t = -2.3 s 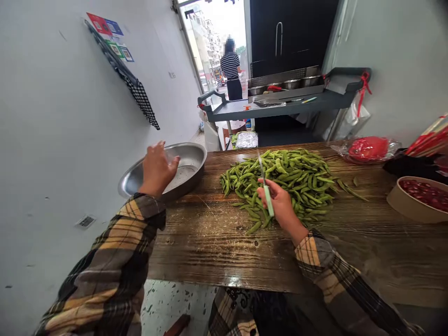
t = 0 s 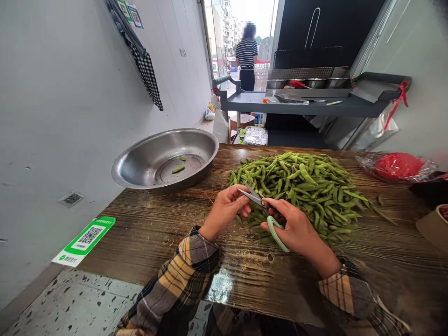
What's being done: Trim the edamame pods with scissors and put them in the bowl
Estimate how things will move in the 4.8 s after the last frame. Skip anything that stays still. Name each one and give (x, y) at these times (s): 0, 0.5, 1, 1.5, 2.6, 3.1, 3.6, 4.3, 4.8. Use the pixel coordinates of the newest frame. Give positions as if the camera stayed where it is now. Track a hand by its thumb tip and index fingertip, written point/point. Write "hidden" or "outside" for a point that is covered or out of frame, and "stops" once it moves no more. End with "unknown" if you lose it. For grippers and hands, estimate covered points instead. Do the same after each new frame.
scissors with mint-green handles: (267, 213) (267, 211) (267, 213) (266, 212) (282, 200) (280, 200) (268, 213) stops
handful of green edamame pods: (244, 195) (244, 196) (245, 198) (244, 199) (248, 212) (253, 217) (241, 213) (242, 217) (239, 212)
left hand: (253, 196)/(251, 194) (254, 199)/(256, 197) (256, 201)/(255, 205) (252, 200)/(249, 207) (252, 193)/(250, 201) (265, 206)/(266, 209) (253, 195)/(251, 200) (255, 199)/(252, 204) (250, 195)/(247, 199)
right hand: (264, 223)/(262, 200) (264, 223)/(263, 198) (263, 223)/(262, 201) (263, 222)/(261, 203) (269, 211)/(270, 196) (268, 209)/(268, 196) (265, 227)/(262, 203) (264, 227)/(262, 204) (263, 221)/(261, 207)

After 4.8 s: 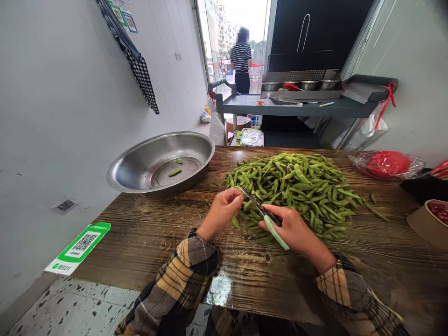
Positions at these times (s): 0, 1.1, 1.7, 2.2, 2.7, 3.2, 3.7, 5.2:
scissors with mint-green handles: (265, 216) (262, 213) (264, 216) (267, 210) (272, 205) (269, 209) (267, 211) (265, 212)
handful of green edamame pods: (236, 214) (238, 201) (241, 203) (240, 205) (234, 197) (241, 201) (238, 198) (235, 193)
left hand: (246, 196)/(243, 201) (239, 195)/(236, 196) (252, 202)/(252, 205) (246, 202)/(246, 203) (245, 198)/(243, 200) (252, 202)/(248, 204) (247, 199)/(248, 201) (241, 192)/(237, 192)
right hand: (260, 222)/(258, 208) (258, 224)/(259, 206) (260, 226)/(258, 205) (262, 218)/(261, 204) (265, 213)/(266, 198) (262, 218)/(263, 200) (261, 219)/(261, 205) (257, 223)/(257, 207)

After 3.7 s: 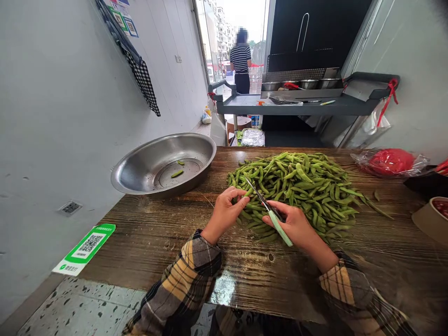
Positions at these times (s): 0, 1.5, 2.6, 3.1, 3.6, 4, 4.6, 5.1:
left hand: (249, 199)/(250, 200) (243, 192)/(239, 192) (239, 190)/(236, 192) (251, 212)/(256, 210) (247, 195)/(245, 203) (252, 200)/(248, 207) (251, 199)/(247, 201) (240, 189)/(236, 192)
right hand: (263, 218)/(263, 204) (260, 223)/(260, 206) (258, 219)/(258, 208) (266, 211)/(264, 201) (261, 220)/(258, 205) (261, 219)/(258, 208) (258, 221)/(256, 212) (258, 223)/(255, 212)

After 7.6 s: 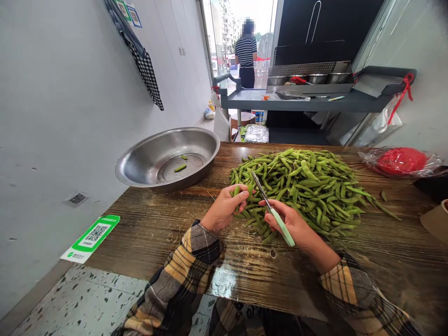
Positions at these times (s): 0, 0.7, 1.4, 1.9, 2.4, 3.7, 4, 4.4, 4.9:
scissors with mint-green handles: (271, 208) (267, 213) (272, 206) (269, 209) (269, 210) (278, 202) (275, 204) (269, 211) (268, 210)
left hand: (252, 193)/(250, 195) (257, 196)/(253, 198) (245, 186)/(240, 187) (247, 186)/(242, 188) (250, 188)/(246, 190) (251, 196)/(249, 195) (251, 189)/(249, 190) (248, 189)/(240, 188) (253, 192)/(248, 190)
right hand: (263, 216)/(259, 206) (259, 224)/(258, 205) (263, 213)/(260, 207) (260, 219)/(258, 206) (261, 216)/(259, 209) (269, 206)/(266, 200) (266, 210)/(263, 202) (261, 222)/(259, 204) (261, 219)/(260, 203)

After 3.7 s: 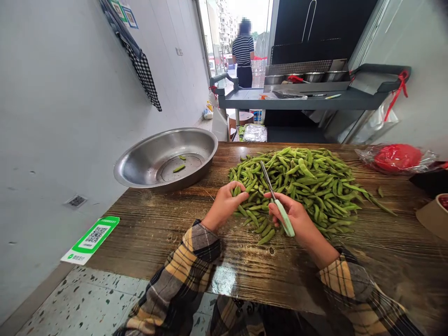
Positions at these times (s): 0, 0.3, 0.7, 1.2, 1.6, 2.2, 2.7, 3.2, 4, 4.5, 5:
scissors with mint-green handles: (275, 200) (273, 202) (267, 210) (266, 209) (266, 210) (265, 208) (267, 208) (265, 208) (284, 195) (284, 195) (286, 192)
handful of green edamame pods: (237, 191) (236, 189) (232, 187) (237, 191) (238, 193) (234, 189) (238, 192) (234, 190) (199, 173) (178, 163) (178, 163)
left hand: (250, 195)/(247, 194) (248, 188)/(247, 189) (246, 188)/(238, 187) (250, 191)/(246, 189) (253, 193)/(249, 196) (247, 189)/(242, 192) (249, 190)/(244, 191) (248, 188)/(243, 188) (188, 142)/(178, 132) (244, 209)/(235, 210) (260, 203)/(257, 201)
right hand: (267, 205)/(264, 199) (264, 208)/(261, 200) (260, 220)/(257, 203) (259, 217)/(258, 202) (259, 218)/(257, 205) (259, 215)/(255, 207) (259, 217)/(256, 205) (257, 215)/(255, 208) (276, 200)/(270, 195) (277, 199)/(271, 194) (279, 195)/(273, 190)

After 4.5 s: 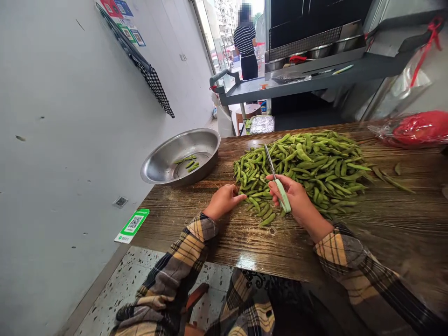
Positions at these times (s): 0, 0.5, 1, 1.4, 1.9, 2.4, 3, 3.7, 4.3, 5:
scissors with mint-green handles: (277, 180) (279, 177) (276, 177) (275, 180) (269, 190) (266, 196) (267, 192) (267, 190) (271, 185) (270, 185)
green edamame pod: hidden hidden (257, 190) (252, 187) (246, 179) (247, 181) (242, 175) (247, 177) (235, 183) (241, 184)
left hand: (247, 197)/(239, 198) (259, 190)/(257, 189) (259, 193)/(259, 192) (254, 184)/(254, 184) (247, 178)/(249, 181) (253, 182)/(250, 190) (239, 173)/(239, 175) (246, 177)/(246, 181) (238, 175)/(233, 177) (250, 190)/(247, 190)
right hand: (268, 183)/(267, 180) (270, 180)/(268, 177) (267, 182)/(268, 178) (266, 185)/(266, 180) (262, 197)/(262, 184) (259, 205)/(260, 187) (258, 199)/(258, 189) (258, 195)/(258, 189) (262, 190)/(262, 184) (261, 192)/(261, 185)

